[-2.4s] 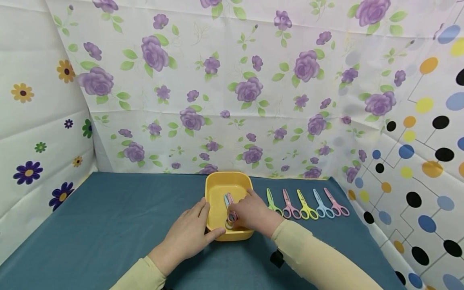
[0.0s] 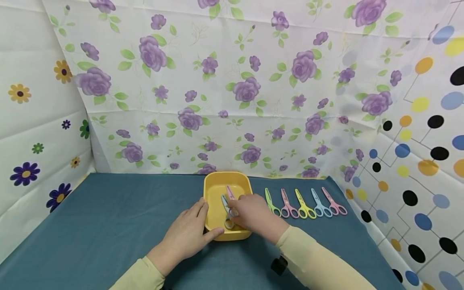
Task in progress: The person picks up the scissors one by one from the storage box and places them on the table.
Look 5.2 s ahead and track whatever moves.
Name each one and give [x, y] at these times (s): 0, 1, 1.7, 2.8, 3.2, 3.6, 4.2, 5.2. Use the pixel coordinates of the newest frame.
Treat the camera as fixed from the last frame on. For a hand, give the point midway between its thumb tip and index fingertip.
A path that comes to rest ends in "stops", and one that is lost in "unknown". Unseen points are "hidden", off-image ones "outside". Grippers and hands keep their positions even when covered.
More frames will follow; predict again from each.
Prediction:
pink scissors: [234, 201] [245, 195] [263, 200] [276, 219] [278, 227] [279, 233] [279, 238] [279, 241]
right hand: [228, 212] [238, 209] [254, 211] [267, 231] [269, 238] [269, 245] [271, 251] [270, 254]

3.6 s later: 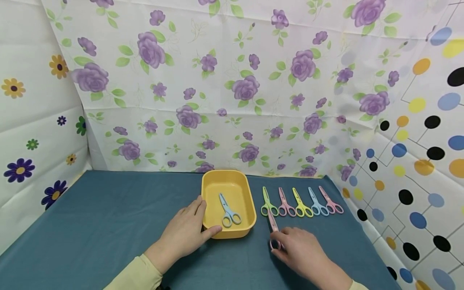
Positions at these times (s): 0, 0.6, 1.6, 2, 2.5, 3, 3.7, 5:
right hand: [267, 244] [268, 249] [268, 252] [268, 253] [268, 252] [267, 253] [267, 253] [266, 243]

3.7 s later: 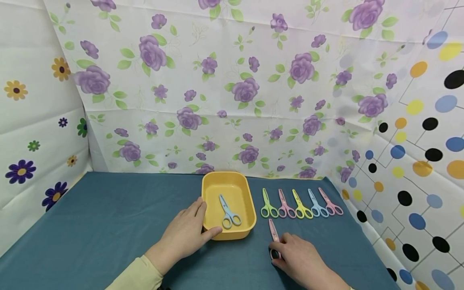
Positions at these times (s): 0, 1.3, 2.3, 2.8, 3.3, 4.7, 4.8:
right hand: [267, 254] [266, 245] [257, 223] [252, 217] [241, 212] [223, 208] [222, 208]

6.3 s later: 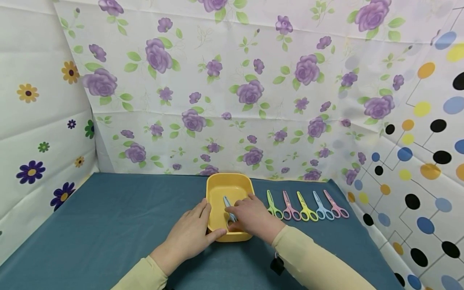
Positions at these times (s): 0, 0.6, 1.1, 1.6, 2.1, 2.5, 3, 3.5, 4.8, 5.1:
light blue scissors: [231, 213] [232, 213] [232, 213] [232, 212] [232, 211] [232, 211] [232, 212] [232, 212] [234, 201] [237, 198]

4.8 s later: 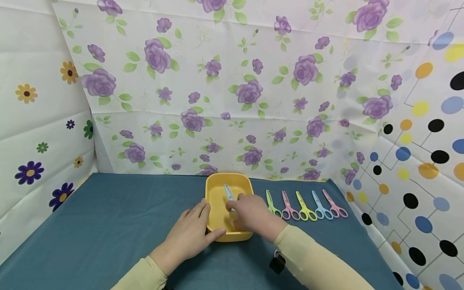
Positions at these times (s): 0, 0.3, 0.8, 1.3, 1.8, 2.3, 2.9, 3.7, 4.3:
light blue scissors: [233, 201] [236, 198] [244, 195] [256, 198] [270, 204] [287, 217] [298, 228] [300, 240] [300, 242]
right hand: [229, 215] [231, 213] [239, 212] [249, 215] [263, 220] [279, 232] [290, 243] [292, 254] [292, 254]

